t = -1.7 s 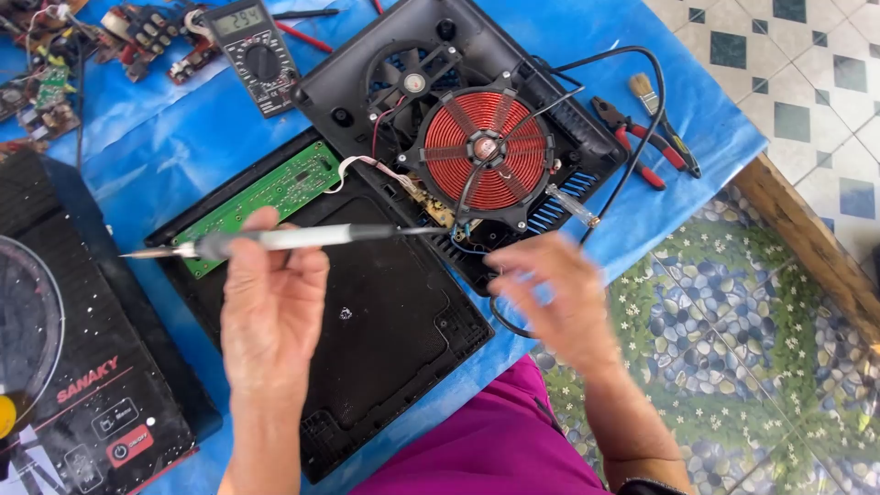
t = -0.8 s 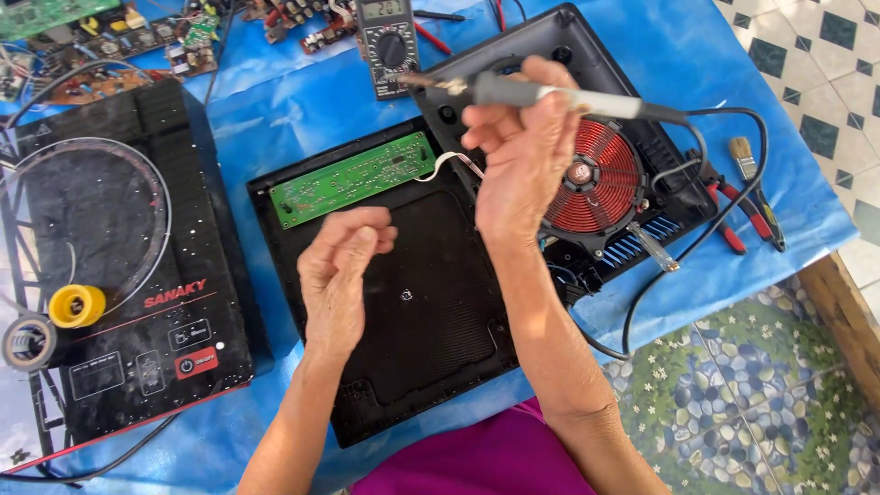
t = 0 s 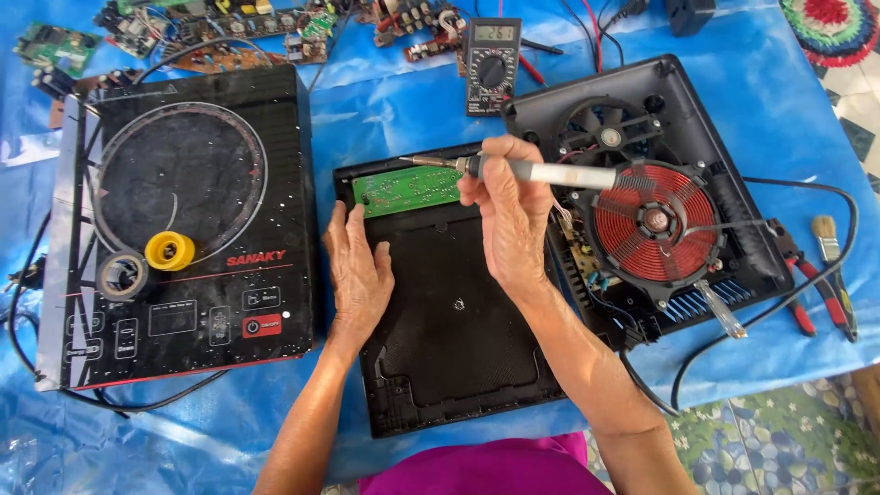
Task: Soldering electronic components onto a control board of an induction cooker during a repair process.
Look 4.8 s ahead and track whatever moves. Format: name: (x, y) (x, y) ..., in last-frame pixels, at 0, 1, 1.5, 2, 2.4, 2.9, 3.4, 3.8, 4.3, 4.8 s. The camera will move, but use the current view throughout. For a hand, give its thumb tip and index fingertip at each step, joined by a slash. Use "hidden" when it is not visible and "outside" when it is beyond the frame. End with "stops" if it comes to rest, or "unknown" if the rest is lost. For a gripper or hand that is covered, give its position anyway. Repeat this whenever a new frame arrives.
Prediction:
grey and white soldering iron: (525, 170) (561, 176) (554, 174) (547, 173) (496, 179) (508, 179) (504, 204) (486, 238) (467, 245) (466, 240)
yellow spool of solder wire: (169, 250) (167, 249) (166, 249) (180, 248) (180, 246) (102, 228) (216, 208) (330, 211) (376, 203) (385, 206)
left hand: (384, 246)/(360, 206) (230, 238)/(202, 208) (190, 252)/(142, 247) (200, 250)/(169, 244) (198, 248)/(168, 242) (119, 233)/(81, 225) (214, 228)/(204, 190) (324, 234)/(324, 196) (373, 218)/(368, 186) (378, 215)/(371, 178)
right hand: (494, 160)/(487, 148) (507, 163)/(516, 142) (503, 168)/(511, 147) (493, 169)/(501, 149) (451, 183)/(452, 169) (461, 179)/(464, 164) (450, 198)/(450, 190) (429, 213)/(417, 225) (398, 258)/(403, 237) (397, 245)/(403, 240)

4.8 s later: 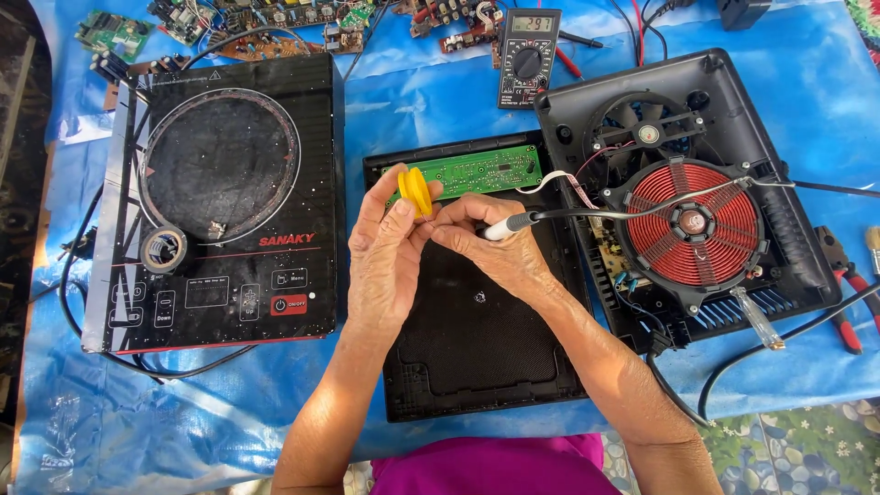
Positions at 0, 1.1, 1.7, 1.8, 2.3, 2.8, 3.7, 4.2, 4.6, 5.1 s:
grey and white soldering iron: (495, 231) (486, 239) (513, 209) (502, 214) (521, 206) (512, 213) (515, 218) (509, 226) stops
yellow spool of solder wire: (415, 194) (410, 218) (408, 216) (409, 216) (402, 229) (386, 236) (382, 237) (377, 238) (377, 235) (381, 245)
left hand: (409, 201)/(404, 165) (395, 218)/(412, 187) (393, 215)/(410, 185) (395, 215)/(413, 186) (392, 239)/(410, 200) (376, 242)/(397, 210) (391, 255)/(392, 208) (393, 261)/(391, 210) (393, 257)/(389, 203) (394, 266)/(397, 217)
right hand: (425, 232)/(432, 228) (426, 230)/(428, 217) (474, 179)/(462, 174) (461, 186)/(452, 183) (482, 174)/(461, 182) (466, 191)/(456, 202) (468, 189)/(460, 193) (467, 193)/(452, 197) (457, 202)/(452, 199) (459, 200)/(457, 199)

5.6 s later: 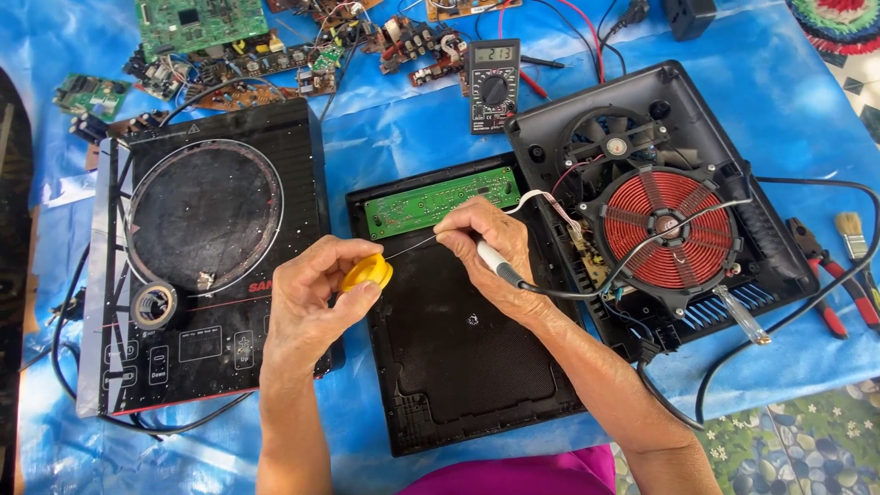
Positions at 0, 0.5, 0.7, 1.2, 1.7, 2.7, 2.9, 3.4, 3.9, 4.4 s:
grey and white soldering iron: (484, 249) (488, 247) (492, 241) (498, 237) (509, 236) (485, 209) (479, 213) (477, 213) (474, 213) (463, 218)
yellow spool of solder wire: (366, 275) (372, 272) (386, 271) (434, 248) (412, 249) (376, 247) (368, 241) (369, 254) stops
left hand: (381, 289)/(379, 252) (391, 283)/(380, 240) (405, 279)/(371, 224) (422, 252)/(433, 236) (433, 258)/(410, 225) (380, 248)/(366, 236) (370, 239)/(356, 228) (375, 252)/(362, 240) (383, 251)/(368, 239) (388, 249)/(370, 239)
right hand: (436, 229)/(436, 229) (442, 222)/(446, 225) (450, 214)/(451, 219) (456, 206)/(447, 213) (475, 207)/(454, 213) (453, 205)/(454, 185) (446, 210)/(450, 189) (445, 211)/(446, 192) (444, 212)/(443, 196) (439, 222)/(439, 205)

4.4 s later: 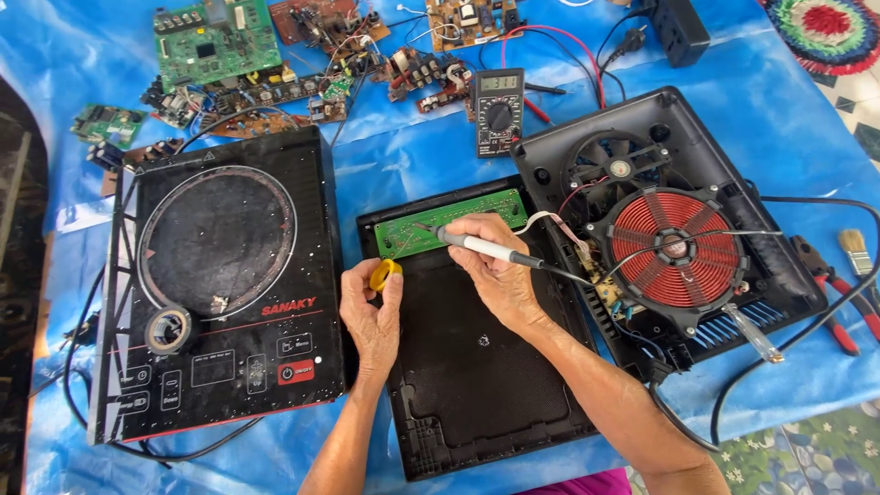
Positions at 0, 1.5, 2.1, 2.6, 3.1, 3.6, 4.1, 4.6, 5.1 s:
grey and white soldering iron: (472, 242) (475, 242) (474, 243) (610, 294) (460, 240) (482, 247) (704, 270) (606, 299) (645, 276)
right hand: (448, 246)/(448, 230) (450, 238)/(455, 228) (444, 238)/(447, 232) (617, 296)/(602, 271) (438, 239)/(434, 226) (455, 249)/(454, 232) (665, 281)/(669, 260) (587, 284)/(588, 268) (618, 273)/(630, 281)

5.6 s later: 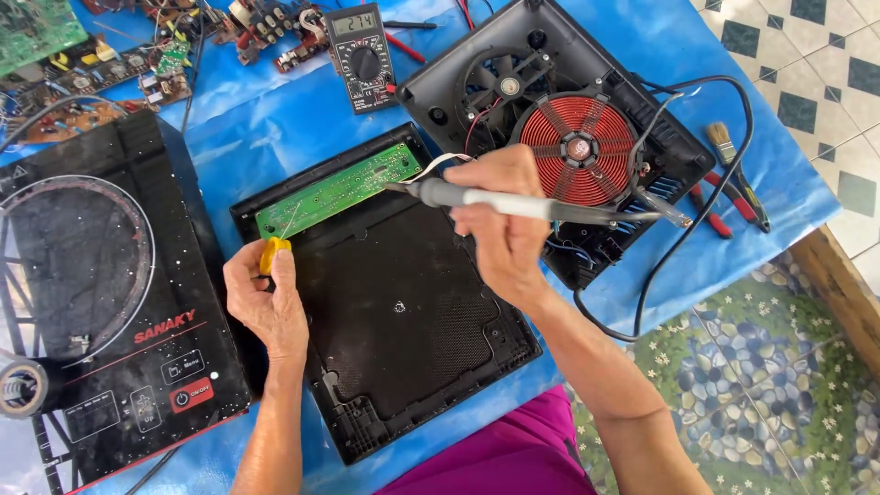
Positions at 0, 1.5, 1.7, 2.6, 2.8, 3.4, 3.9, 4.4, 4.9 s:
grey and white soldering iron: (481, 201) (344, 154) (351, 150) (352, 166) (355, 167) (370, 149) (368, 158) (363, 166) (363, 167)
left hand: (282, 248)/(263, 245) (274, 236)/(251, 235) (274, 238)/(253, 238) (278, 236)/(255, 237) (280, 238)/(257, 237) (270, 242)/(247, 234) (293, 236)/(269, 235) (291, 238)/(269, 235) (303, 239)/(277, 237)
right hand: (484, 190)/(457, 169) (332, 163)/(326, 147) (337, 153)/(339, 144) (330, 166)/(332, 165) (333, 166)/(335, 166) (350, 142)/(354, 150) (346, 150)/(347, 157) (337, 163)/(344, 174) (334, 163)/(344, 174)

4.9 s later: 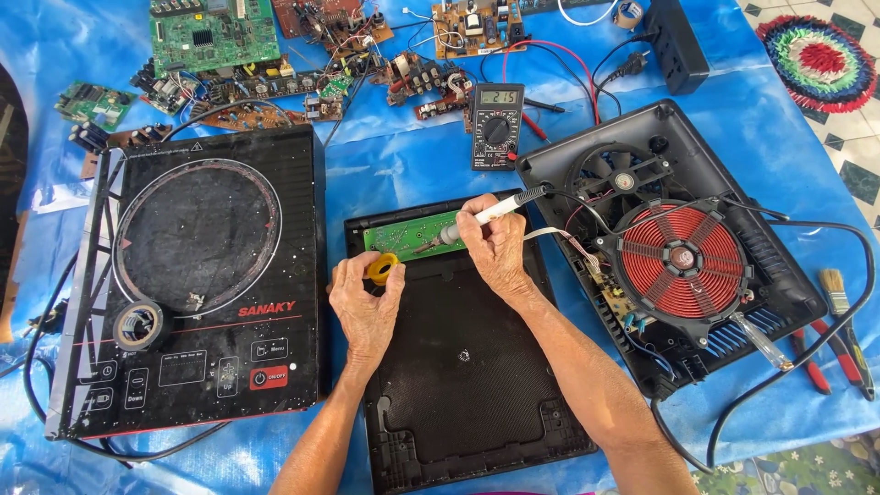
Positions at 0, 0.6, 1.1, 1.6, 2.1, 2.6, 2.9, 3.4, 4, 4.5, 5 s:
grey and white soldering iron: (477, 220) (478, 217) (477, 217) (522, 204) (486, 195) (454, 157) (459, 159) (471, 167) (488, 194) (474, 204) (468, 209)
right hand: (454, 211)/(457, 221) (459, 209)/(458, 212) (459, 210)/(458, 213) (517, 192)/(500, 193) (472, 192)/(468, 193) (439, 146)/(441, 170) (445, 141)/(448, 168) (464, 148)/(461, 170) (468, 182)/(466, 195) (457, 200)/(459, 210) (451, 204)/(452, 211)

